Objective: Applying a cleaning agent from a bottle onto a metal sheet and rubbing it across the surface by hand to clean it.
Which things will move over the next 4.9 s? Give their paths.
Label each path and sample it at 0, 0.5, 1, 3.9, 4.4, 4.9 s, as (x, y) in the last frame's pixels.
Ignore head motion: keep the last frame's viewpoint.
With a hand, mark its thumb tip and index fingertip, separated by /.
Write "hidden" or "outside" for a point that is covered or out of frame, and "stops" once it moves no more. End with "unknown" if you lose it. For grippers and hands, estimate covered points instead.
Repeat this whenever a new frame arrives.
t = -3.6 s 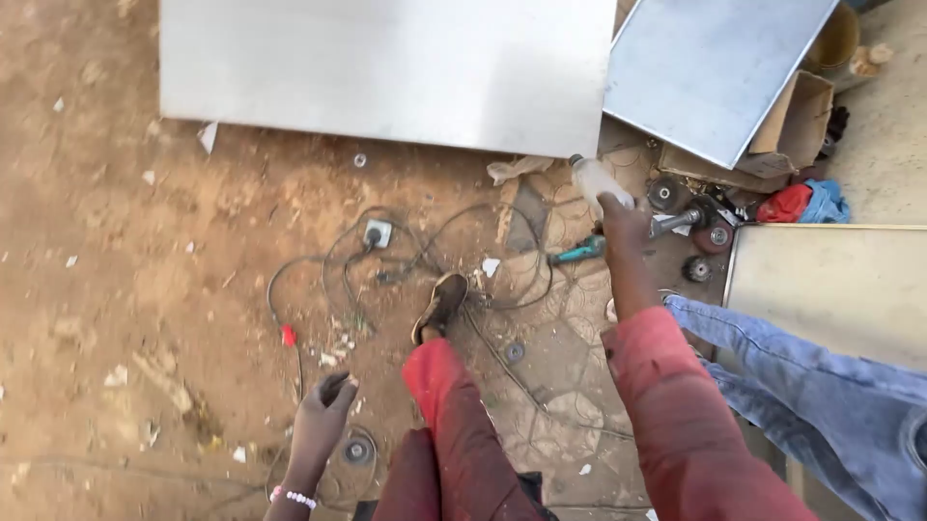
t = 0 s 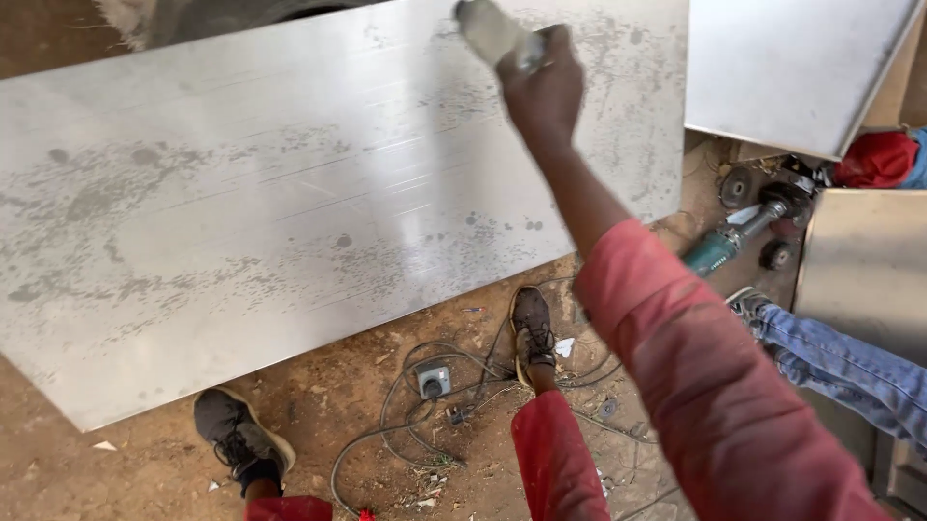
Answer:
translucent plastic bottle: (497, 35) (97, 85) (192, 227) outside (561, 26) (72, 102)
right hand: (512, 57)/(533, 49) (127, 112)/(162, 96) (216, 248)/(237, 234) outside (578, 43)/(602, 34) (117, 119)/(126, 93)

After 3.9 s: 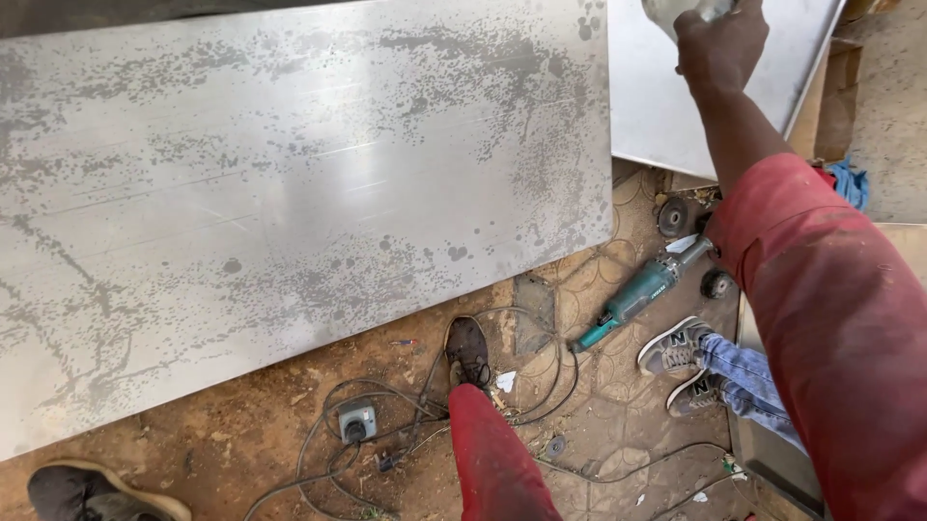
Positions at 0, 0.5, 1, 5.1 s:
translucent plastic bottle: (678, 12) (439, 49) outside (642, 242)
right hand: (693, 14)/outside (469, 65)/(494, 57) outside (658, 405)/(660, 397)

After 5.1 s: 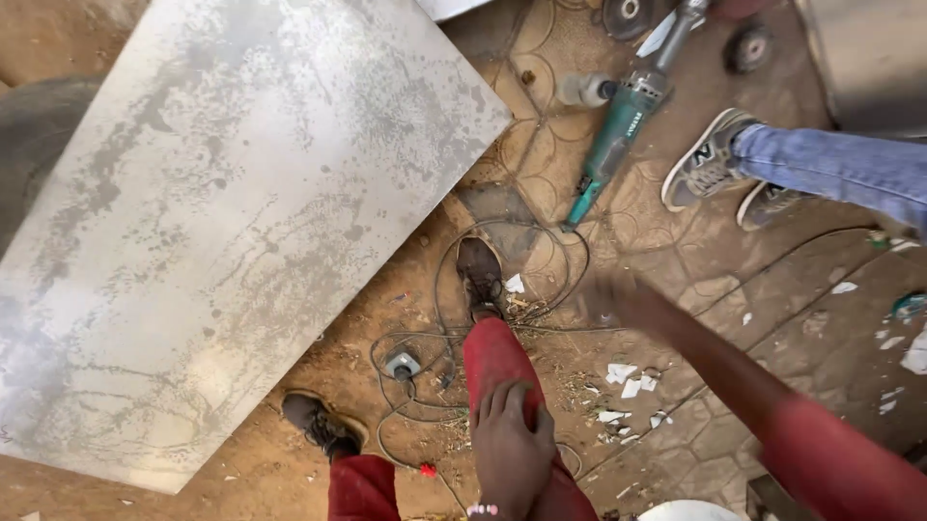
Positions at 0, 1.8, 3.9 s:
left hand: (541, 412)/(533, 392) outside (240, 382)/(244, 367)

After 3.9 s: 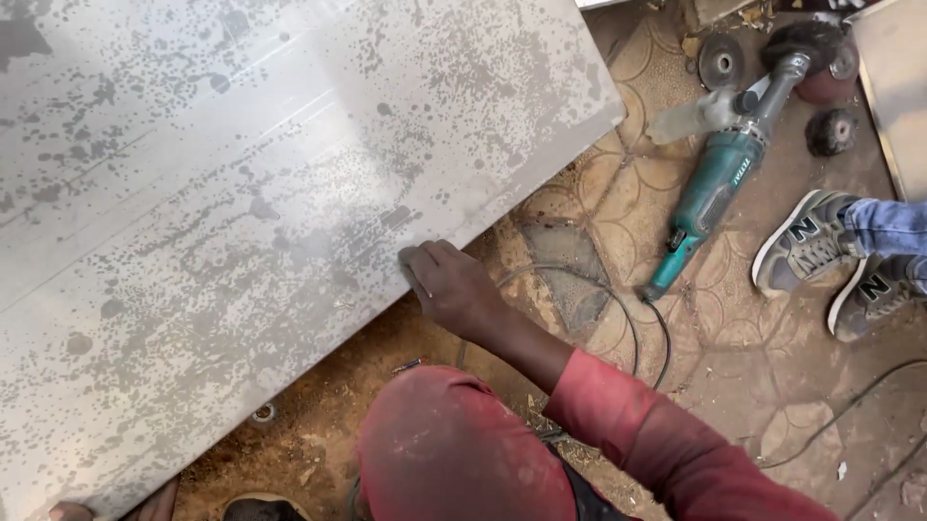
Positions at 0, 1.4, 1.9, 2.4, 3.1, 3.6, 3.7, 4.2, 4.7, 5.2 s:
small dark green scouring pad: (411, 268) (504, 125) (547, 86) (549, 66) outside outside outside outside outside outside
right hand: (429, 257)/(430, 249) (486, 133)/(489, 127) (529, 102)/(538, 86) (535, 61)/(534, 60) outside outside outside outside outside outside

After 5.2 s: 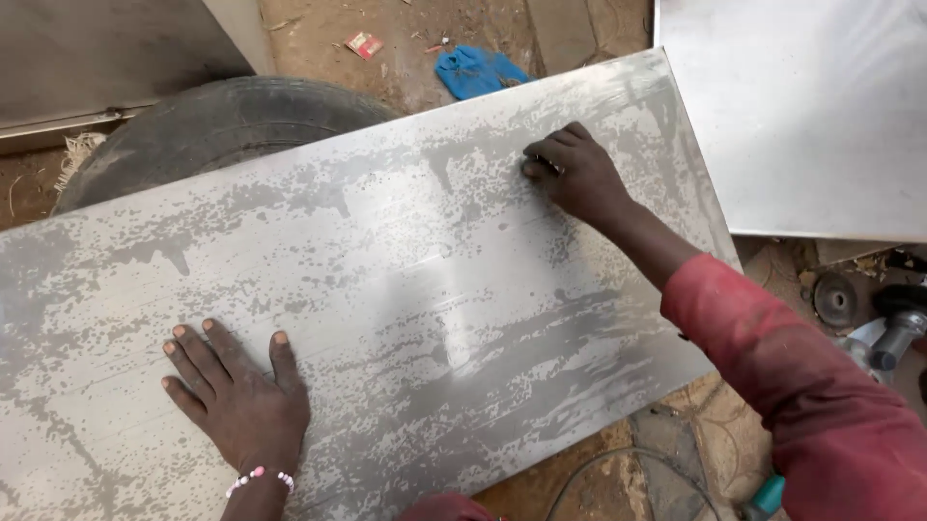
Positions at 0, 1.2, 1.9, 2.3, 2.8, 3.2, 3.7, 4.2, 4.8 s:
small dark green scouring pad: (537, 164) (416, 160) (657, 76) (481, 154) (653, 110) (709, 134) (555, 199) (678, 191) (610, 288)
right hand: (528, 166)/(529, 160) (410, 157)/(418, 160) (652, 87)/(645, 81) (496, 166)/(490, 175) (649, 122)/(646, 127) (703, 139)/(705, 134) (554, 202)/(556, 213) (669, 188)/(664, 187) (602, 286)/(598, 296)

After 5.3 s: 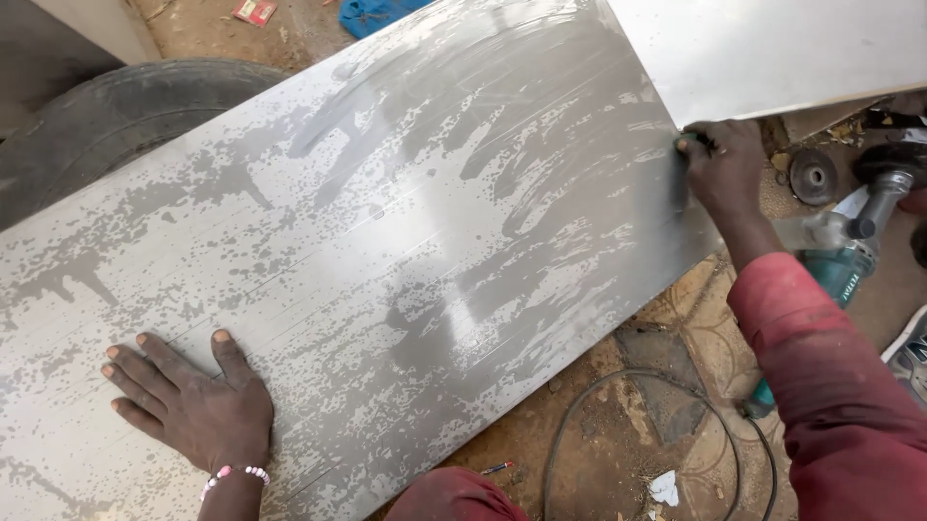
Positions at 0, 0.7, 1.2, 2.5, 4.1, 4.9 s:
small dark green scouring pad: (695, 140) outside outside outside (697, 125) (420, 240)
right hand: (684, 142)/(687, 131) outside outside outside (688, 137)/(689, 130) (427, 246)/(426, 245)

